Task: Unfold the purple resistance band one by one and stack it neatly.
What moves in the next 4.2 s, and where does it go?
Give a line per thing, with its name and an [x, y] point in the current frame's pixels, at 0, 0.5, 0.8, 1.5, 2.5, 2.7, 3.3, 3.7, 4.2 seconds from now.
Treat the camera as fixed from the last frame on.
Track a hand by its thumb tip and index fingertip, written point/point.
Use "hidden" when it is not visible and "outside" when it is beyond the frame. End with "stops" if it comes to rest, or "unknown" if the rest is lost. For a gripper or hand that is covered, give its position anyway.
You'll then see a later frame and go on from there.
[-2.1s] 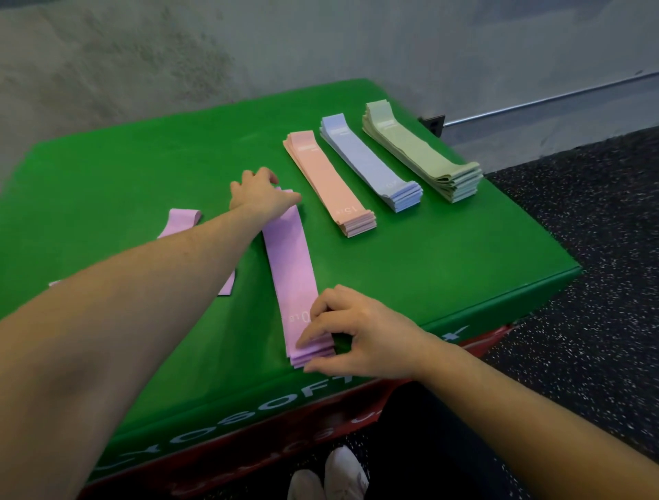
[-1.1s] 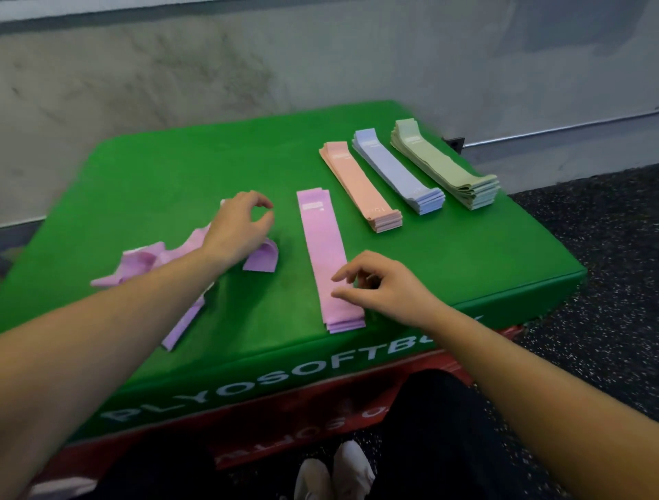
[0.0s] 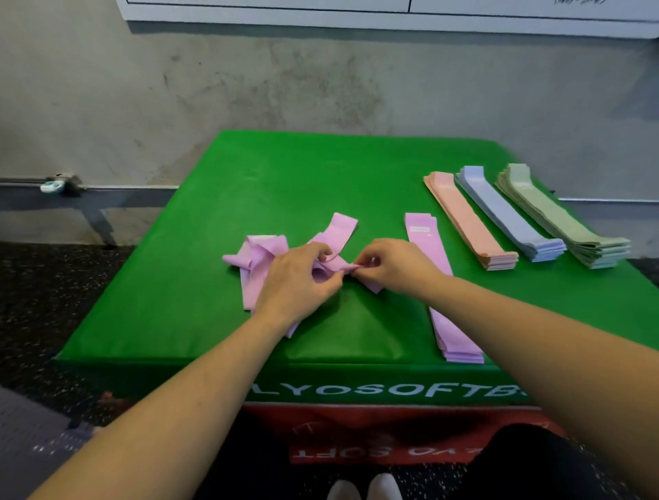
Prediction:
purple resistance band: [341, 267] [373, 257] [390, 258] [414, 265] [442, 277] [462, 292] [471, 287] [459, 276] [442, 277]
left hand: [344, 271]/[334, 256] [345, 271]/[342, 271] [337, 251]/[347, 250] [365, 202]/[370, 183] [431, 163]/[422, 161] [437, 175]/[433, 172] [441, 195]/[443, 191] [442, 202]/[442, 199] [418, 203]/[425, 199]
right hand: [349, 269]/[356, 268] [389, 250]/[396, 246] [396, 248]/[396, 247] [406, 267]/[416, 270] [456, 342]/[440, 325] [472, 325]/[466, 316] [511, 339]/[492, 337] [502, 337]/[495, 330] [477, 339]/[472, 334]

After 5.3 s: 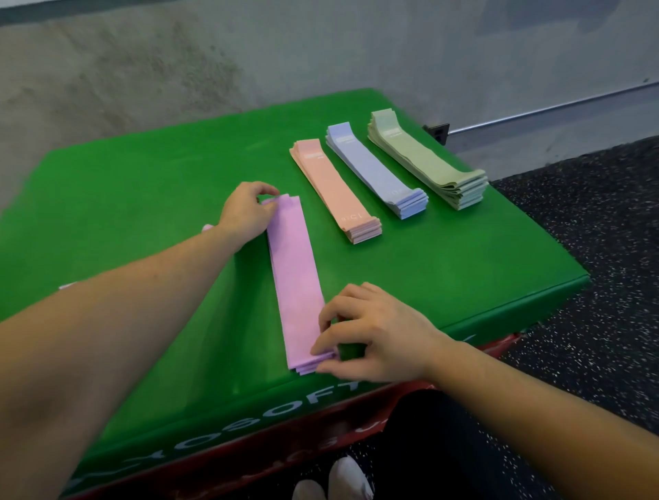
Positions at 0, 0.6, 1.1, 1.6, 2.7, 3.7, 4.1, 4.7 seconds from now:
purple resistance band: [199, 263] [199, 263] [199, 263] [189, 281] [211, 287] [281, 299] [299, 332] [230, 384]
left hand: [274, 198]/[276, 191] [209, 286]/[218, 276] [122, 329]/[113, 312] [132, 336]/[114, 297] [135, 348]/[129, 296] [127, 379]/[132, 351] [58, 406]/[108, 354] [83, 475]/[135, 361]
right hand: [317, 363]/[316, 350] [326, 301]/[320, 308] [198, 315]/[176, 319] [159, 291]/[159, 277] [143, 289]/[136, 310] [269, 335]/[258, 359] [249, 404]/[261, 424] [180, 374]/[170, 378]

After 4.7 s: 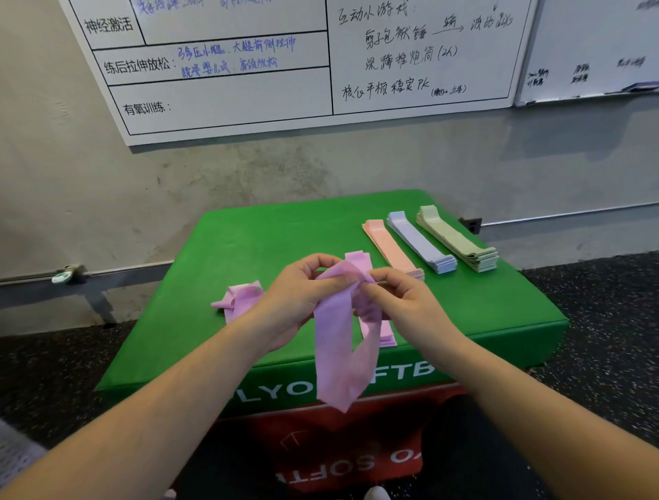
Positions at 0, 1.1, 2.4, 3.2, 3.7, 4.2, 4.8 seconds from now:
purple resistance band: [336, 340] [359, 315] [339, 331] [347, 308] [330, 307] [324, 298] [337, 301]
left hand: [360, 283]/[353, 275] [342, 300]/[343, 298] [331, 286]/[343, 278] [330, 269]/[342, 266] [294, 250]/[316, 250] [272, 271]/[275, 268] [284, 274]/[291, 269]
right hand: [362, 284]/[354, 288] [396, 276]/[402, 268] [349, 289]/[360, 278] [362, 296]/[364, 289] [347, 384]/[347, 370] [387, 327]/[409, 324] [414, 311]/[418, 302]

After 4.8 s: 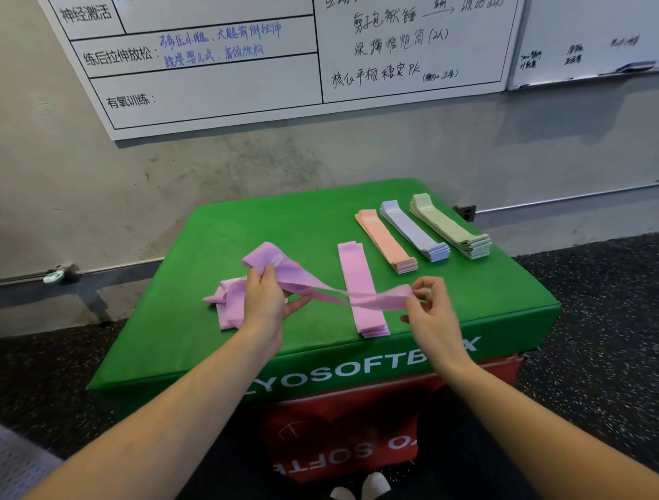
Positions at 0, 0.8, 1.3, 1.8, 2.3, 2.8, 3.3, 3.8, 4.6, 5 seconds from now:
purple resistance band: [327, 292] [339, 277] [357, 276] [359, 282] [360, 283] [359, 285] [361, 286] [361, 291] [351, 287] [351, 287]
left hand: [273, 266]/[280, 261] [306, 248]/[306, 237] [337, 243]/[337, 235] [346, 247]/[345, 243] [341, 241]/[339, 241] [341, 244]/[337, 241] [344, 242]/[343, 237] [349, 243]/[347, 242] [290, 255]/[293, 252] [244, 302]/[244, 295]
right hand: [405, 299]/[409, 291] [396, 312]/[389, 306] [386, 316]/[383, 304] [368, 328]/[361, 306] [385, 325]/[381, 315] [382, 322]/[374, 313] [378, 318]/[376, 315] [372, 333]/[370, 329] [349, 306]/[341, 304] [287, 310]/[278, 301]

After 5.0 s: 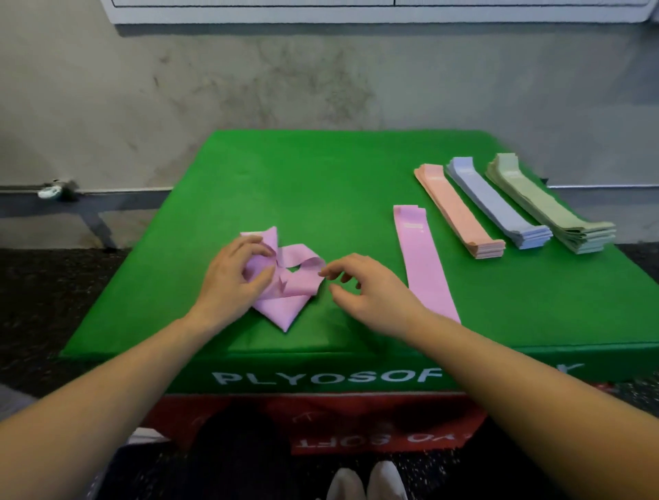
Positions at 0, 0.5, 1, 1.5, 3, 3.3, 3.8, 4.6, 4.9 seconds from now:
purple resistance band: [290, 289] [288, 287] [306, 272] [355, 278] [432, 240] [447, 223] [436, 225] [427, 269] [425, 267]
left hand: [272, 268]/[273, 258] [267, 270]/[263, 242] [277, 268]/[277, 250] [346, 218]/[338, 203] [468, 72]/[480, 89] [432, 76]/[439, 83] [417, 111]/[415, 121] [414, 203]/[415, 202] [407, 198]/[409, 193]
right hand: [333, 290]/[321, 276] [274, 256]/[282, 233] [309, 226]/[303, 230] [343, 215]/[344, 217] [457, 268]/[439, 249] [457, 266]/[455, 285] [463, 301]/[463, 301] [445, 328]/[436, 315] [445, 316]/[438, 319]

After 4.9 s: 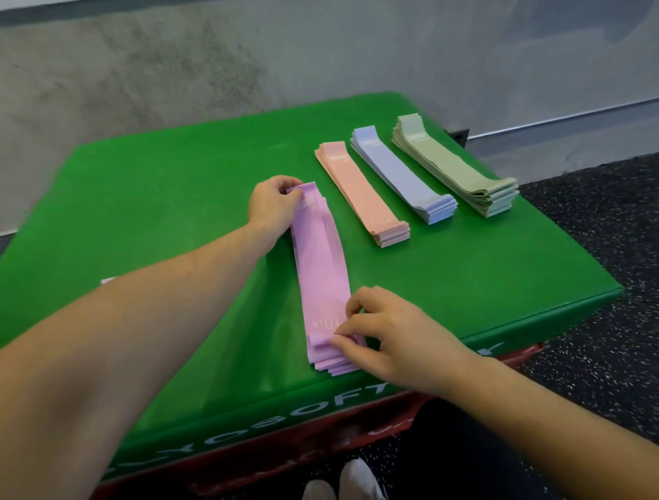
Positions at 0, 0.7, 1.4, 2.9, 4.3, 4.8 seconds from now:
purple resistance band: [322, 273] [320, 276] [322, 280] [322, 289] stops
purple resistance band: hidden hidden hidden [119, 336] [93, 353] [179, 305]
left hand: [298, 190]/[302, 184] [293, 189]/[293, 182] [294, 193]/[289, 187] [94, 335]/[88, 334] [139, 220]/[179, 202] [89, 104]/[161, 94]
right hand: [333, 342]/[334, 341] [336, 343]/[341, 336] [333, 367]/[336, 342] [134, 312]/[134, 309] [138, 190]/[109, 175] [230, 288]/[221, 285]

